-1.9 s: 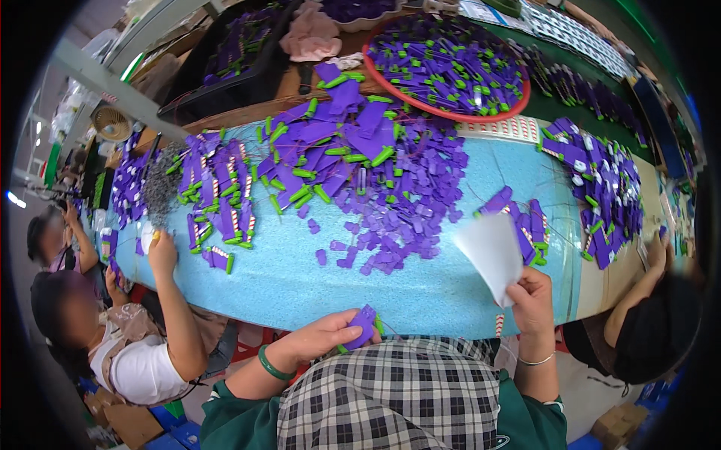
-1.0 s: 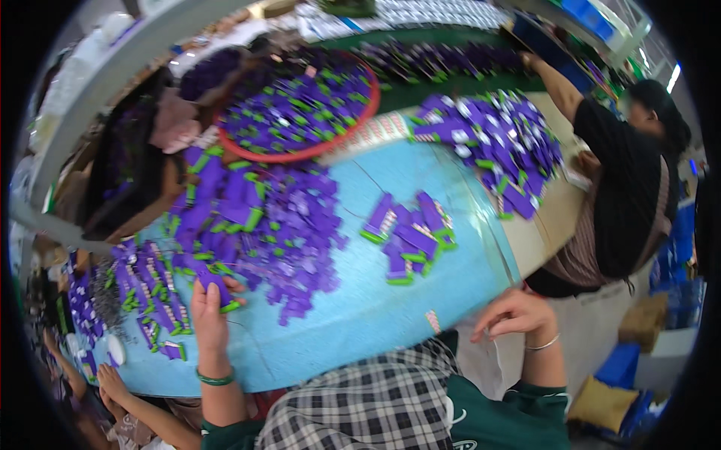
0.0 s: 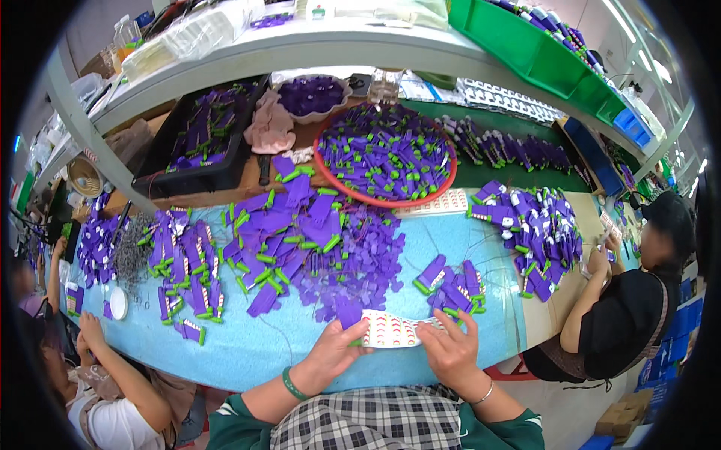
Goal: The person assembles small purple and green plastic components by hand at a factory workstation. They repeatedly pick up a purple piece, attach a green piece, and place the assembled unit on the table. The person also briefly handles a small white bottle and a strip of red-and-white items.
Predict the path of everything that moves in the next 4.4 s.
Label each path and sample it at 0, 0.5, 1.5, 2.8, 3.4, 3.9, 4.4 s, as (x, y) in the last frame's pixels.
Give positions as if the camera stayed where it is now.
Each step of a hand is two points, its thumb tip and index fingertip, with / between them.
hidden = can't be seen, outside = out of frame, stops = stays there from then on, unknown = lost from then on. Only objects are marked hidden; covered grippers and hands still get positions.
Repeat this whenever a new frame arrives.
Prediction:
purple plastic body with green end: (350, 316) (330, 337) (330, 343) (333, 340) (339, 324) (344, 323) (348, 334)
red-and-white sticker sheet: (400, 331) (399, 336) (381, 346) (382, 355) stops
red-and-white striped sticker: (373, 328) (350, 335) (350, 349) (361, 346) (362, 330) (360, 331) (364, 337)
left hand: (366, 320)/(374, 317) (350, 340)/(351, 335) (347, 345)/(349, 346) (351, 348)/(348, 342) (344, 331)/(347, 314) (348, 339)/(355, 315) (361, 346)/(364, 329)
right hand: (427, 339)/(423, 330) (360, 344)/(361, 334) (416, 350)/(418, 343) (367, 339)/(364, 329) (358, 335)/(363, 332) (357, 337)/(364, 334) (362, 338)/(371, 336)

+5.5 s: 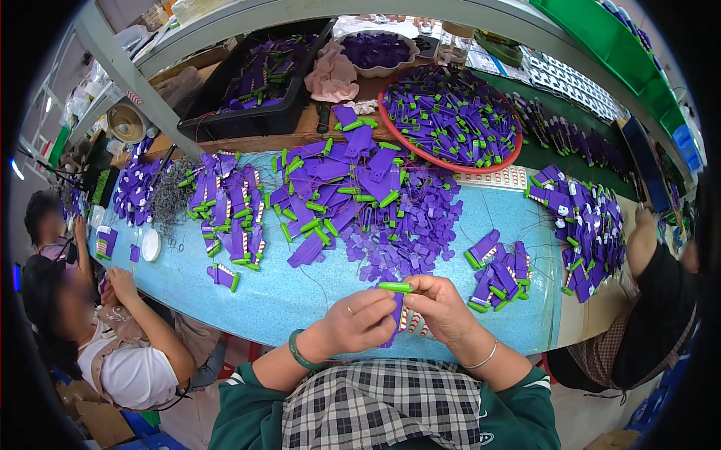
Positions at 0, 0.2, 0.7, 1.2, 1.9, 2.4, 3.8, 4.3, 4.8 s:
purple plastic body with green end: (393, 312) (403, 323) (411, 322) (444, 275) (410, 280) (419, 306) (378, 276) (408, 309) (488, 289)
red-and-white striped sticker: hidden hidden (421, 315) (455, 275) (422, 277) (425, 300) hidden hidden hidden
small purple arm with green tip: hidden hidden hidden hidden (390, 284) (394, 299) hidden hidden hidden
small flat purple piece: hidden hidden hidden hidden hidden hidden (422, 286) (413, 304) hidden
left hand: (385, 315)/(387, 320) (389, 327)/(391, 334) (391, 323)/(398, 324) (389, 240)/(384, 230) (392, 292)/(393, 277) (388, 308)/(391, 296) (380, 281)/(384, 278) (411, 316)/(408, 311) (341, 258)/(322, 240)
right hand: (405, 297)/(401, 294) (401, 300)/(403, 307) (422, 338)/(421, 345) (443, 285)/(439, 277) (416, 297)/(406, 276) (429, 318)/(419, 295) (431, 288)/(429, 279) (412, 307)/(421, 301) (490, 266)/(493, 258)

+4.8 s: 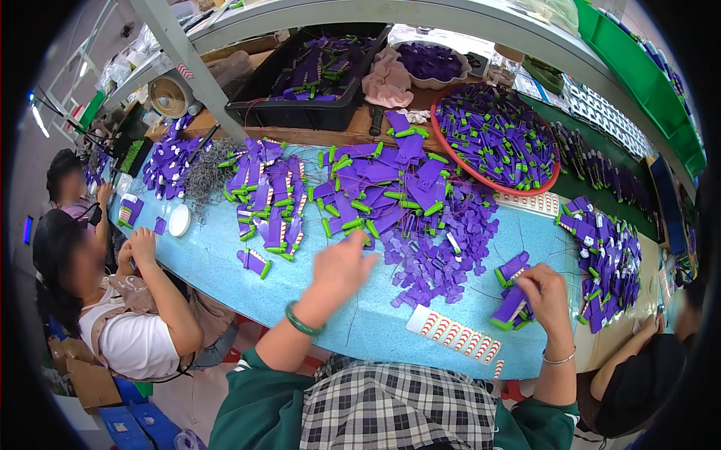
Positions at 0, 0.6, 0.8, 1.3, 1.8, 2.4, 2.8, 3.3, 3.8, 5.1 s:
purple plastic body with green end: (347, 255) (346, 270) (404, 296) (413, 298) (412, 296) (421, 290) (419, 297) (419, 312) (427, 303) (472, 286)
red-and-white striped sticker: (429, 323) (429, 323) (429, 323) (423, 323) (437, 299) (436, 300) (435, 303) (431, 315) hidden (487, 288)
left hand: (376, 260)/(360, 240) (336, 267)/(354, 261) (412, 294)/(418, 283) (419, 309)/(424, 304) (427, 307)/(429, 304) (423, 304)/(436, 288) (430, 315)/(437, 295) (421, 301)/(438, 313) (432, 319)/(429, 308) (447, 283)/(448, 275)
right hand: (516, 285)/(520, 277) (438, 323)/(438, 314) (435, 322)/(437, 313) (429, 322)/(432, 317) (436, 313)/(441, 303) (429, 309)/(436, 308) (429, 311)/(436, 312) (420, 322)/(434, 293) (455, 293)/(439, 284) (469, 300)/(469, 292)

